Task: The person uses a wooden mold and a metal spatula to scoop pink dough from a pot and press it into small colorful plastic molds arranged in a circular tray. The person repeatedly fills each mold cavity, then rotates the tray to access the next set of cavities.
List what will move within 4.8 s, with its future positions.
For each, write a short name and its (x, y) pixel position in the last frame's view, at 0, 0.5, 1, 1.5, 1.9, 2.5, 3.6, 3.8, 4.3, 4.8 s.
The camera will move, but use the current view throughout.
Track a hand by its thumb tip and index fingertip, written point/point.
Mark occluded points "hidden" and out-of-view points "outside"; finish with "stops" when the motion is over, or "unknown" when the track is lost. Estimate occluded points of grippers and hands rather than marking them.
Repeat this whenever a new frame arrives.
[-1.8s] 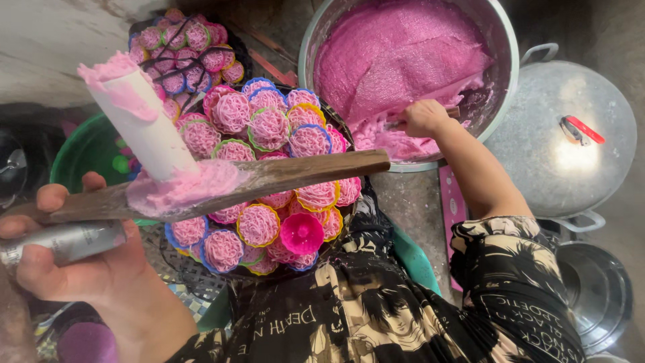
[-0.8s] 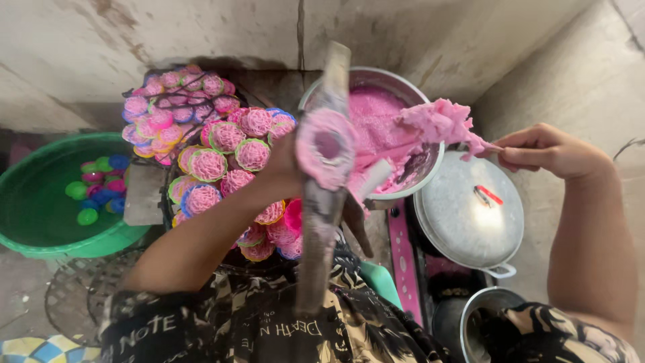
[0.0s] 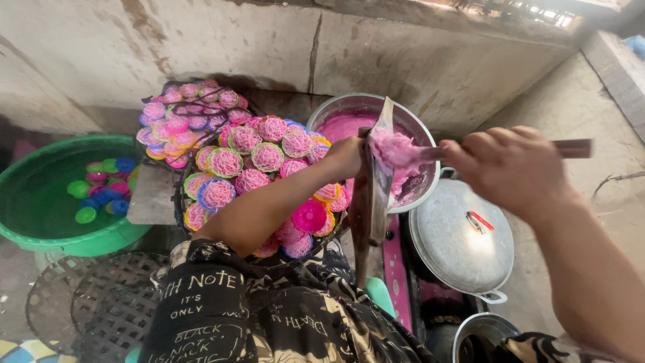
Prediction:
wooden press handle with metal barrel: (381, 161) (387, 149) (372, 135) (365, 122) (389, 147) (378, 123) (373, 121) (361, 111) (287, 118) (183, 129)
wooden press handle with white plunger: (361, 212) (368, 185) (361, 186) (377, 184) (365, 190) (383, 190) (369, 190) (366, 179) (359, 164) (351, 146)
metal spatula with wooden handle: (469, 152) (489, 138) (513, 124) (479, 134) (479, 130) (429, 147) (443, 140) (429, 165) (473, 156) (406, 202)
left hand: (370, 156)/(369, 151) (380, 149)/(375, 136) (369, 134)/(366, 122) (366, 120)/(362, 105) (384, 145)/(381, 133) (371, 119)/(369, 110) (368, 121)/(368, 115) (359, 121)/(355, 109) unknown
right hand: (466, 160)/(458, 147) (497, 141)/(507, 134) (494, 127)/(503, 117) (479, 146)/(490, 129) (448, 146)/(459, 135) (439, 156)/(442, 148) (439, 155)/(445, 148) (431, 175)/(437, 168) (474, 172)/(480, 166) (363, 223)/(367, 216)

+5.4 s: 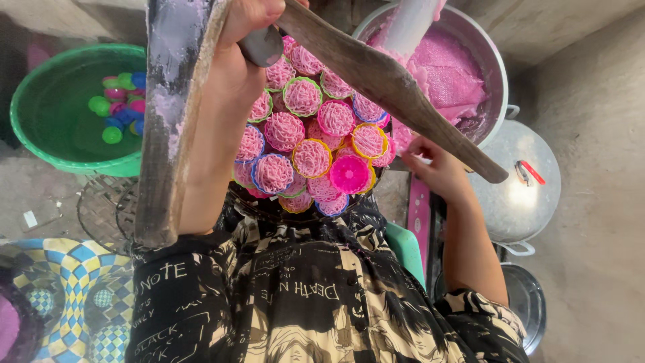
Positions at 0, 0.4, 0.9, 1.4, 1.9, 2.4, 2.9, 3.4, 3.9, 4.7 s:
wooden press handle with metal barrel: (181, 50) (172, 62) (166, 75) (168, 74) (177, 69) (196, 60) (331, 136) (361, 108) (201, 159) (114, 154)
wooden press handle with white plunger: (383, 81) (381, 78) (381, 83) (370, 94) (371, 101) (405, 120) (525, 157) (470, 63) (246, 147) (133, 238)
left hand: (264, 14)/(271, 9) (256, 12)/(256, 14) (253, 10)/outside (257, 22)/(275, 7) (254, 38)/(271, 15) (293, 28)/(311, 5) (343, 167)/(368, 116) (342, 128)/(337, 101) (238, 173)/(229, 104) (146, 177)/(187, 146)
right hand: (404, 158)/(410, 158) (421, 146)/(435, 124) (365, 199)/(363, 154) (359, 193)/(361, 145) (357, 195)/(360, 144) (448, 156)/(426, 120) (567, 222)/(458, 159) (401, 184)/(484, 118) (362, 136)/(363, 71) (338, 171)/(316, 117)

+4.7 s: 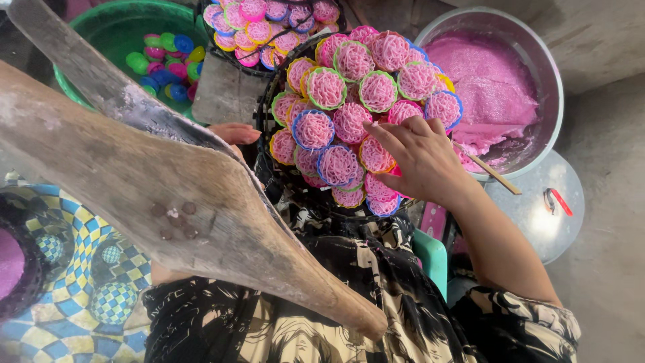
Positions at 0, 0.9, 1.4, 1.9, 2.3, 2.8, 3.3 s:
wooden press handle with metal barrel: (176, 129) (207, 129) (374, 139) (486, 218) (461, 171) (443, 158) (434, 163)
wooden press handle with white plunger: (181, 212) (208, 218) (452, 142) (610, 213) (534, 164) (497, 147) (481, 164)
small bright pink plastic mold: (399, 179) (404, 176) (407, 169) stops
left hand: (203, 156)/(241, 130) (248, 172)/(272, 152) (370, 165)/(370, 141) (539, 35)/outside outside outside/(458, 2) outside/(432, 17)
right hand: (375, 177)/(367, 122) (413, 202)/(410, 191) (504, 254)/(406, 196) (628, 292)/(477, 259) (580, 241)/(484, 219) (539, 224)/(487, 199) (516, 236)/(482, 223)

